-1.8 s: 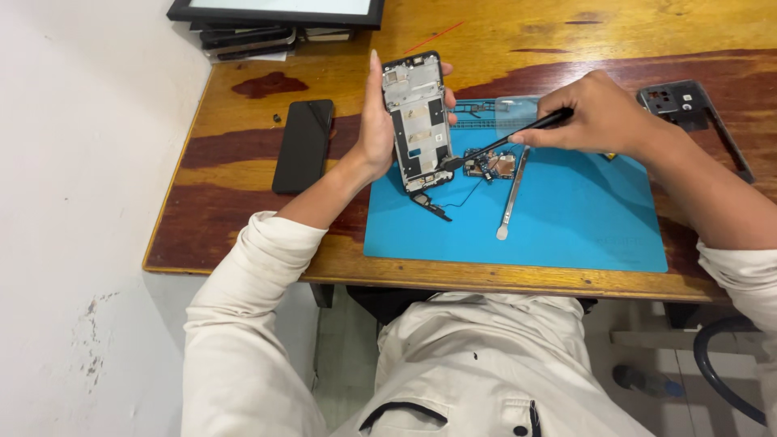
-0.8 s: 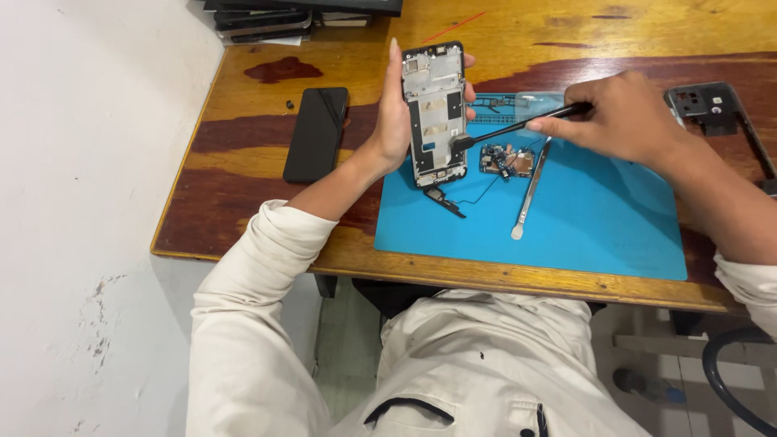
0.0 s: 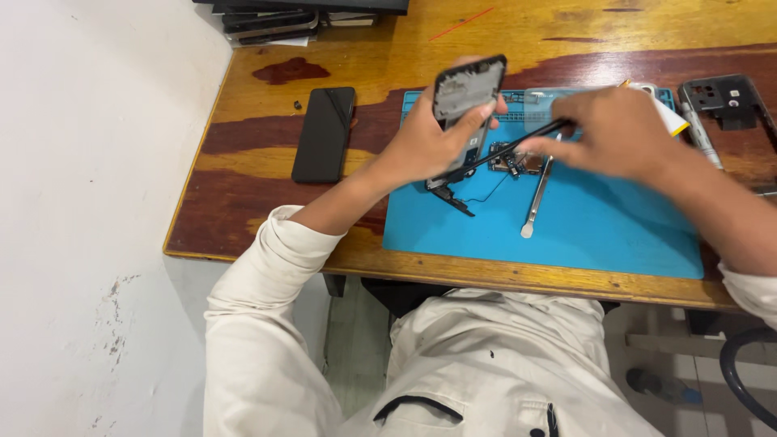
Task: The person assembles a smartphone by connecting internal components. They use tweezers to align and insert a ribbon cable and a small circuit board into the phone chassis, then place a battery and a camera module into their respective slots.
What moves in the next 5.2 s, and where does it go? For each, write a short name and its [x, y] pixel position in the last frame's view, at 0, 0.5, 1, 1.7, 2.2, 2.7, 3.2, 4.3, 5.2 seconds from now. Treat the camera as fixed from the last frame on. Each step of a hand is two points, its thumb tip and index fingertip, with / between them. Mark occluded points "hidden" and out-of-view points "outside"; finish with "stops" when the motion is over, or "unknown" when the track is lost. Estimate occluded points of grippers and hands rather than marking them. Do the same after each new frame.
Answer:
open phone chassis: [465, 103] [486, 113] [438, 111] [441, 115] [450, 118] [447, 116] [448, 116] [447, 115] [443, 112]
black cleaning brush: [500, 151] [529, 143] [525, 125] [498, 145] [488, 133] [497, 141] [500, 113] [513, 149] [531, 97]
left hand: [490, 108]/[501, 91] [503, 132]/[517, 96] [416, 54]/[480, 60] [397, 63]/[488, 83] [409, 70]/[502, 89] [407, 65]/[502, 89] [407, 65]/[503, 88] [408, 65]/[504, 96] [400, 56]/[496, 83]
right hand: [523, 159]/[560, 129] [544, 153]/[587, 128] [533, 139]/[584, 119] [507, 151]/[554, 140] [506, 148]/[556, 127] [503, 148]/[554, 135] [511, 132]/[562, 122] [525, 159]/[571, 148] [541, 113]/[607, 130]

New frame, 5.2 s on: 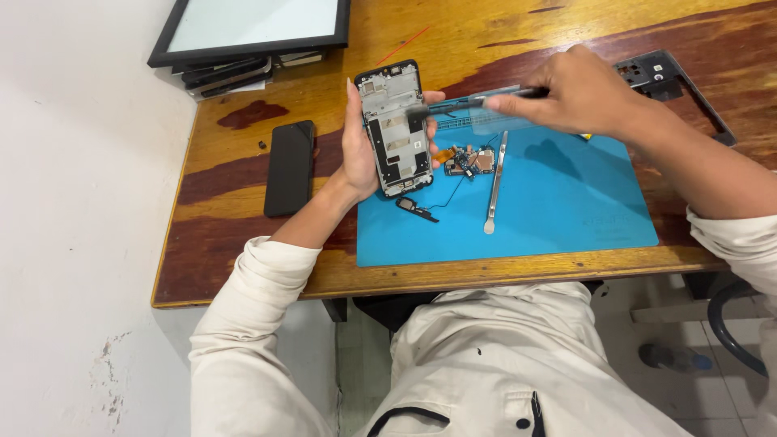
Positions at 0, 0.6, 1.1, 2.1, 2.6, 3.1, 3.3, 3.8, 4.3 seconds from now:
black cleaning brush: [476, 102] [479, 140] [492, 153] [490, 148] [491, 139] [495, 147] [491, 149] [489, 140] [479, 120]
left hand: [344, 86]/[441, 95] [346, 86]/[440, 92] [347, 87]/[443, 94] [360, 100]/[432, 109] stops
right hand: [487, 115]/[552, 120] [492, 142]/[541, 131] [504, 152]/[557, 131] [510, 149]/[583, 140] [509, 146]/[578, 135] [509, 147]/[582, 140] [507, 150]/[582, 143] [508, 147]/[576, 149] [516, 120]/[516, 144]

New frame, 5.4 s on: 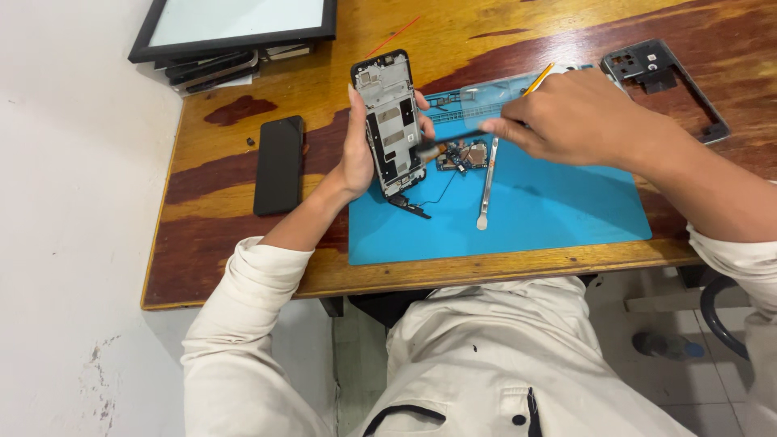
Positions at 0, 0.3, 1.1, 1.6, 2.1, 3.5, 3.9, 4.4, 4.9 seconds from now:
open phone chassis: [391, 124] [391, 122] [392, 122] [401, 135] [411, 142] [404, 135] [397, 130] [389, 124] [401, 135]
black cleaning brush: [476, 132] [479, 136] [479, 138] [448, 166] [453, 162] [481, 72] [484, 61] [485, 70] [470, 84]
left hand: [346, 91]/[423, 111] [346, 89]/[423, 111] [345, 92]/[425, 110] [342, 92]/[442, 116] [360, 91]/[453, 103] [367, 86]/[425, 69] [359, 84]/[410, 54] [346, 79]/[397, 44] [360, 84]/[417, 56]
right hand: [491, 138]/[519, 131] [487, 143]/[516, 131] [488, 143]/[509, 132] [465, 169]/[485, 155] [468, 163]/[483, 146] [492, 84]/[517, 75] [493, 69]/[511, 64] [494, 78]/[512, 79] [484, 92]/[508, 95]

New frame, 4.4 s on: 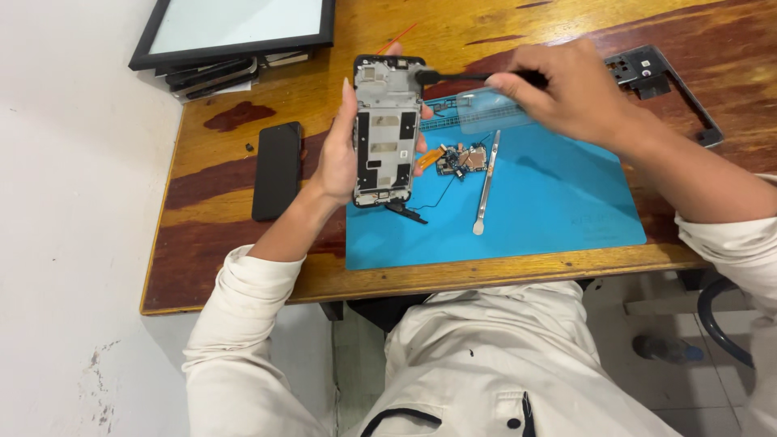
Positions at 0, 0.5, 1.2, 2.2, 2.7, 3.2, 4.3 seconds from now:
open phone chassis: [386, 130] [397, 140] [382, 131] [357, 109] [365, 114] [345, 107] [360, 116]
black cleaning brush: [481, 76] [466, 90] [480, 69] [473, 126] [450, 117] [478, 116] [468, 142]
left hand: [343, 86]/[394, 51] [357, 91]/[413, 63] [342, 86]/[396, 59] [291, 72]/[384, 70] [308, 77]/[389, 74] [269, 78]/[365, 60] [305, 81]/[385, 65]
right hand: [489, 85]/[507, 85] [480, 98]/[503, 100] [486, 83]/[505, 83] [476, 129]/[508, 112] [465, 136]/[482, 131] [491, 128]/[510, 120] [477, 149]/[487, 129]

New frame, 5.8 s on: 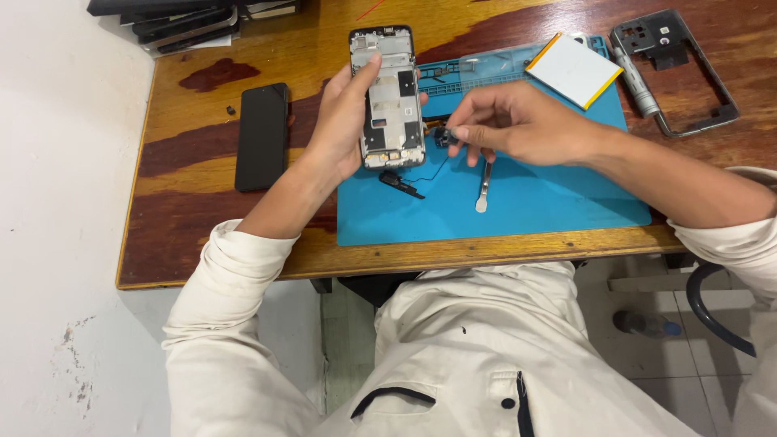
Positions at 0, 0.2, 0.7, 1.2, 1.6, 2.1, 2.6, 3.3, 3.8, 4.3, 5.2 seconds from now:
open phone chassis: [388, 97] [394, 102] [399, 91] [404, 81] [399, 76] [401, 74] [403, 74] [404, 66] [410, 69] stops
small circuit board: [447, 137] [435, 134] [427, 137] [426, 127] [473, 83] [474, 87] [453, 111] [445, 119] [434, 138] stops
left hand: [376, 57]/[398, 57] [389, 62]/[405, 61] [396, 78]/[404, 52] [419, 110]/[423, 66] [418, 96]/[422, 64] [418, 94]/[426, 67] [434, 117]/[435, 76] [421, 101]/[435, 68] [424, 112]/[436, 73] [425, 114]/[437, 77] [429, 124]/[439, 70]
right hand: [460, 133]/[453, 137] [453, 142]/[449, 128] [452, 145]/[444, 124] [458, 132]/[451, 110] [477, 90]/[487, 80] [473, 101]/[458, 78] [463, 121]/[457, 98] [464, 130]/[448, 101] [460, 147]/[449, 127] [463, 143]/[450, 121] [461, 153]/[450, 138]

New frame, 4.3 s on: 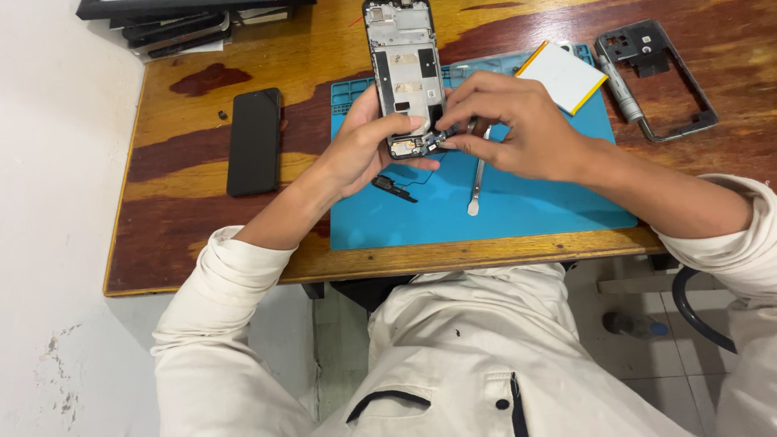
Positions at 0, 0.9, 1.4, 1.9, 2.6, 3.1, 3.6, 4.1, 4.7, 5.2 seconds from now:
open phone chassis: [406, 76] [404, 77] [401, 68] [396, 69] [402, 75] [403, 77] [401, 74] [397, 68] [383, 59] [379, 65]
small circuit board: [430, 143] [424, 143] [440, 131] [431, 133] [426, 138] [431, 137] [435, 136] [440, 129] [448, 117] [447, 123]
left hand: [417, 119]/[429, 83] [421, 129]/[430, 77] [427, 136]/[428, 73] [419, 124]/[424, 68] [418, 120]/[422, 73] [423, 124]/[423, 74] [422, 140]/[423, 81] [428, 134]/[418, 87] [433, 128]/[437, 111] [435, 132]/[439, 117]
right hand: [454, 148]/[441, 126] [452, 157]/[442, 143] [451, 147]/[451, 103] [451, 150]/[441, 117] [455, 148]/[442, 118] [454, 138]/[454, 83] [454, 135]/[454, 80] [448, 137]/[467, 121] [456, 119]/[465, 126] [455, 130]/[463, 135]

